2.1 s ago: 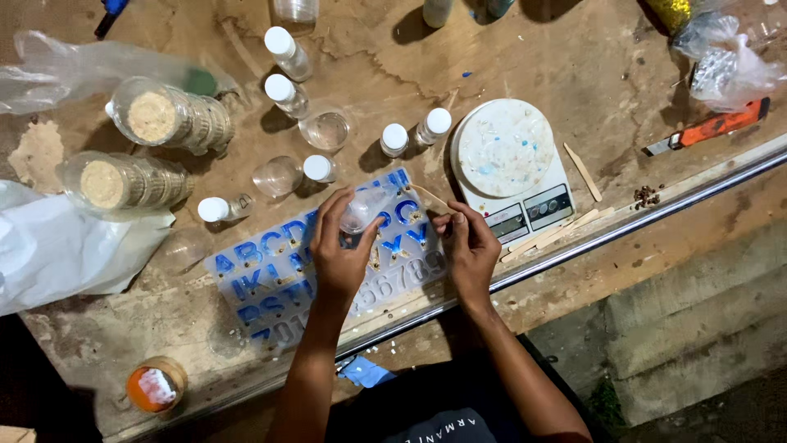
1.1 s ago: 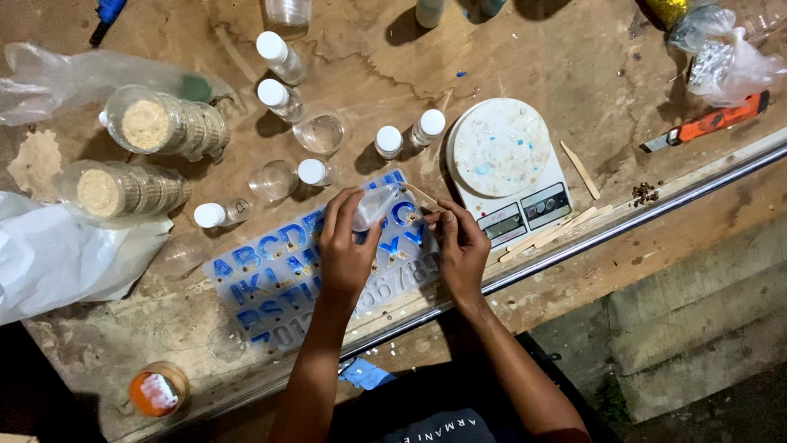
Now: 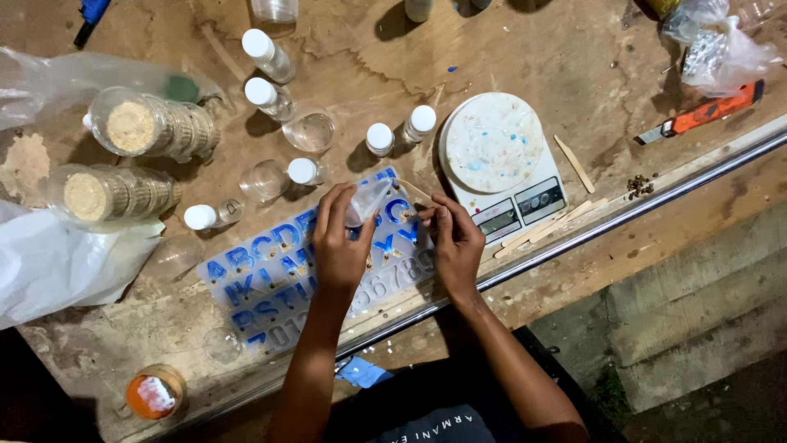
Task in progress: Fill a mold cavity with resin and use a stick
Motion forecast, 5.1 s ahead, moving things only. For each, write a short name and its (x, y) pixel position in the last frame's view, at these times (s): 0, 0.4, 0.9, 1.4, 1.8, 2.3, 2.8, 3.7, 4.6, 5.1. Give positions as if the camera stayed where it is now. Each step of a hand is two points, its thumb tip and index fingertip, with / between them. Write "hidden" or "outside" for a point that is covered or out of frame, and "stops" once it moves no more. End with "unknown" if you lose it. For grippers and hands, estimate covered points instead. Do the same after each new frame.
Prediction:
small clear plastic cup: (366, 201) (368, 201) (366, 201) (366, 200) (366, 200) (366, 202) (351, 221) (299, 327) (195, 441) outside
flat wooden stick: (418, 192) (419, 192) (418, 192) (419, 192) (413, 203) (418, 197) (397, 233) (361, 359) (264, 427) (255, 428)
left hand: (375, 211)/(357, 188) (377, 210)/(358, 188) (377, 210)/(359, 187) (377, 208)/(358, 187) (379, 209)/(356, 187) (378, 213)/(355, 192) (370, 227)/(343, 204) (321, 329)/(279, 316) outside/(191, 417) outside/(185, 430)
right hand: (444, 208)/(433, 194) (446, 207)/(434, 193) (446, 208)/(434, 194) (445, 207)/(434, 194) (439, 212)/(426, 199) (444, 215)/(435, 198) (423, 259)/(404, 248) (393, 365)/(371, 363) (301, 426)/(288, 416) (290, 429)/(279, 416)

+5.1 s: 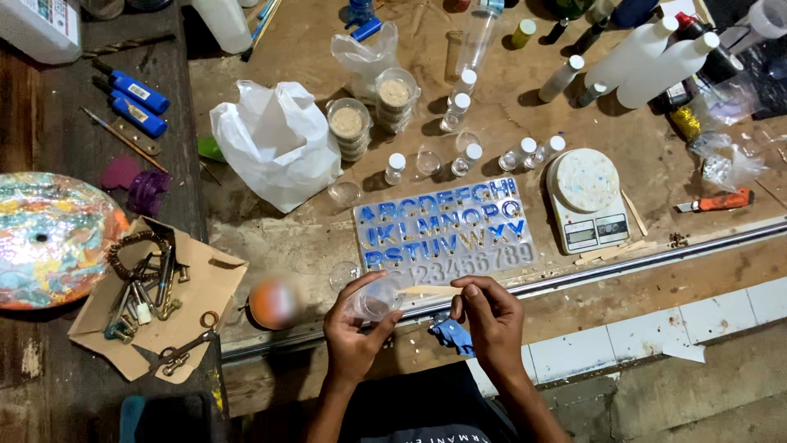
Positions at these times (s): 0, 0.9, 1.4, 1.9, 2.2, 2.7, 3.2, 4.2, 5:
small clear plastic cup: (374, 299) (354, 302) (349, 266) (345, 251) (349, 250) (351, 244) stops
flat wooden stick: (432, 290) (414, 274) (407, 264) (406, 251) stops
left hand: (398, 312)/(379, 278) (369, 312)/(349, 285) (362, 271)/(344, 252) (353, 259)/(342, 238) (355, 257)/(342, 231) (356, 252)/(346, 231) stops
right hand: (468, 288)/(452, 285) (435, 281)/(424, 275) (433, 268)/(422, 262) (428, 258)/(419, 252) stops

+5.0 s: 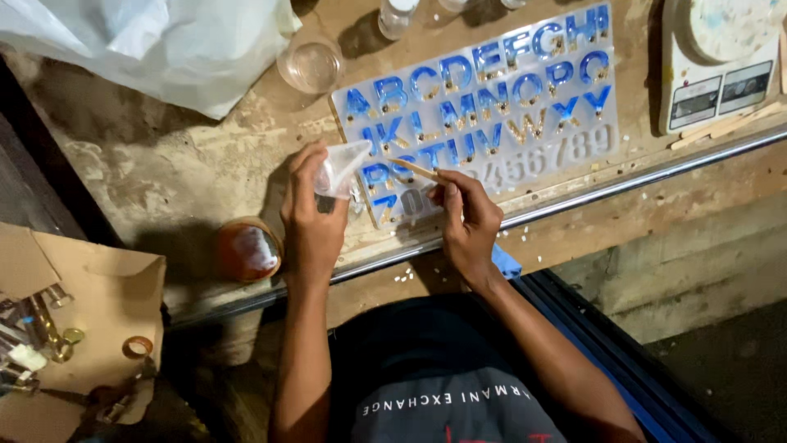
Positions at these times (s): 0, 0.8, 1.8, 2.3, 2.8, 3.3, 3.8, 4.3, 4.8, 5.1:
small clear plastic cup: (338, 169) (339, 170) (342, 167) (337, 168) (333, 163) (333, 166) (331, 170) (330, 178) (328, 188) (336, 186)
flat wooden stick: (418, 171) (418, 172) (417, 171) (417, 171) (415, 170) (415, 171) (395, 164) (394, 170) (412, 159) (396, 150)
left hand: (345, 178)/(327, 154) (338, 177)/(328, 155) (340, 179)/(331, 152) (342, 172)/(327, 155) (344, 171)/(322, 146) (347, 173)/(325, 148) (353, 173)/(323, 158) (357, 178)/(315, 163) (350, 189)/(310, 177) (351, 186)/(321, 172)
right hand: (455, 183)/(439, 170) (450, 185)/(440, 172) (449, 188)/(439, 172) (453, 184)/(438, 170) (450, 187)/(439, 175) (450, 187)/(439, 173) (424, 182)/(413, 162) (422, 201)/(409, 179) (439, 184)/(431, 160) (422, 175)/(404, 157)

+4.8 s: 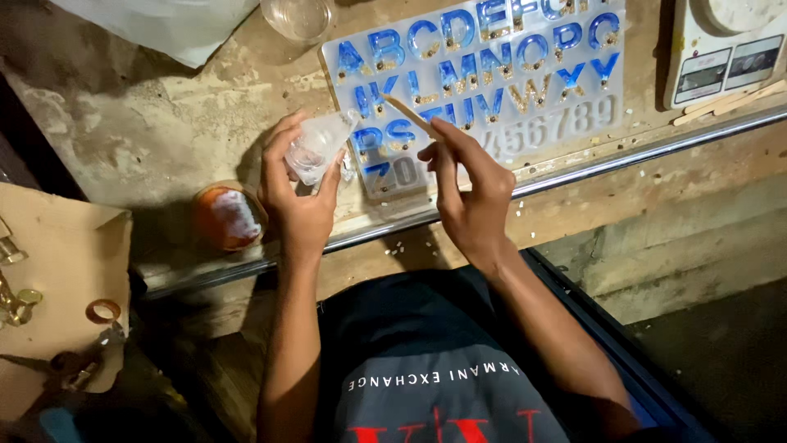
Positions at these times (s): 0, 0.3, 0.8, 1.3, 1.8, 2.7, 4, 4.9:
small clear plastic cup: (320, 145) (328, 143) (341, 133) (340, 125) (341, 124) (340, 126) (347, 123) (349, 124)
flat wooden stick: (412, 116) (394, 106) (390, 109) (391, 107) (395, 106) stops
left hand: (344, 149)/(300, 132) (345, 145)/(312, 126) (353, 136)/(326, 115) (346, 129)/(325, 108) (347, 132)/(324, 106) (345, 132)/(322, 108) (345, 134)/(332, 101) (348, 134)/(336, 104)
right hand: (440, 145)/(433, 118) (422, 136)/(404, 114) (419, 141)/(401, 124) (417, 139)/(402, 117) (416, 138)/(410, 116) (417, 137)/(407, 118) stops

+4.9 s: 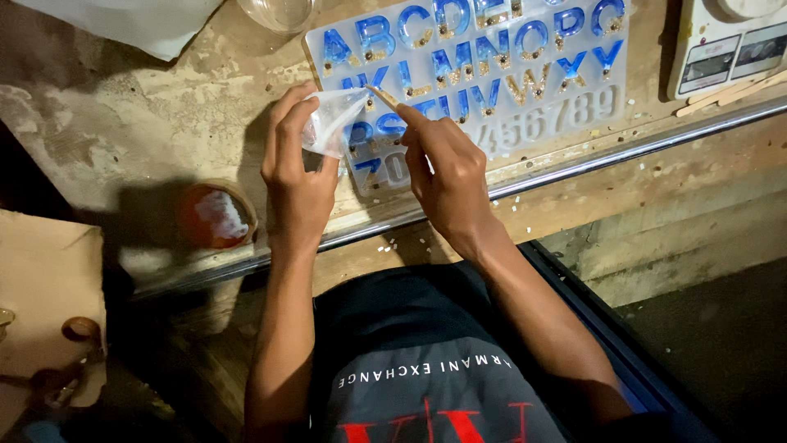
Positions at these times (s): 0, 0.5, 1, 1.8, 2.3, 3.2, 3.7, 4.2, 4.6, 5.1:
small clear plastic cup: (333, 121) (333, 119) (331, 119) (326, 121) (327, 126) (338, 134) (348, 153) (347, 170) (361, 192) (363, 207)
flat wooden stick: (386, 98) (387, 100) (386, 100) (386, 105) (390, 113) (407, 127) (409, 151) (458, 207) (446, 197) (429, 178)
left hand: (333, 131)/(318, 101) (329, 133)/(319, 99) (326, 134)/(317, 98) (333, 133)/(309, 101) (338, 133)/(311, 106) (358, 136)/(317, 119) (383, 162)/(331, 130) (383, 176)/(332, 144) (398, 210)/(344, 160) (409, 228)/(362, 172)
right hand: (412, 136)/(401, 112) (411, 138)/(402, 114) (412, 134)/(399, 112) (410, 137)/(402, 115) (414, 138)/(406, 113) (435, 168)/(425, 143) (453, 190)/(431, 175) (508, 243)/(476, 233) (501, 198)/(480, 187) (485, 170)/(464, 157)

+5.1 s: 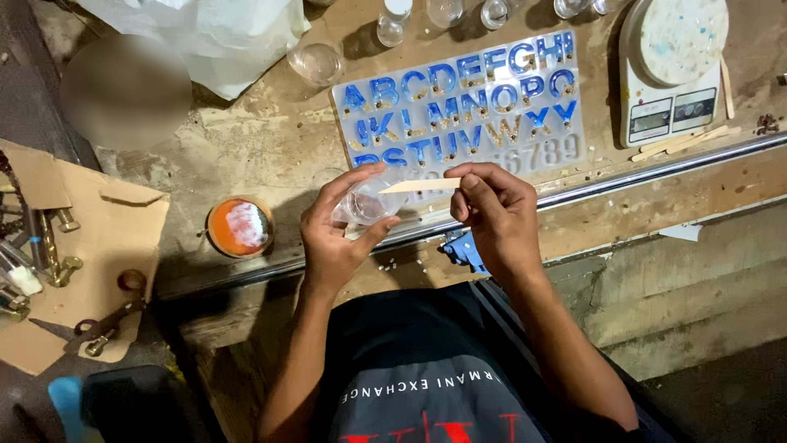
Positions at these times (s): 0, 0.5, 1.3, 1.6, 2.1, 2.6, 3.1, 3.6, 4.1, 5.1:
small clear plastic cup: (369, 199) (371, 200) (374, 205) (374, 206) (377, 205) (381, 216) (379, 233) (367, 241) (413, 224) (418, 231)
flat wooden stick: (422, 186) (449, 195) (444, 202) (446, 199) (441, 212) (451, 209) (450, 215) (510, 196) (452, 179) (515, 227)
left hand: (404, 219)/(369, 172) (405, 217)/(366, 169) (405, 232)/(375, 178) (407, 232)/(374, 176) (408, 233)/(376, 178) (418, 249)/(383, 188) (417, 252)/(382, 201) (401, 259)/(368, 216) (443, 231)/(400, 197) (438, 242)/(408, 210)
right hand: (465, 179)/(449, 170) (508, 199)/(485, 191) (502, 196)/(485, 199) (504, 197)/(486, 198) (496, 204)/(477, 208) (512, 213)/(489, 207) (501, 212)/(480, 205) (559, 192)/(535, 190) (495, 185)/(471, 173) (561, 247)/(538, 235)

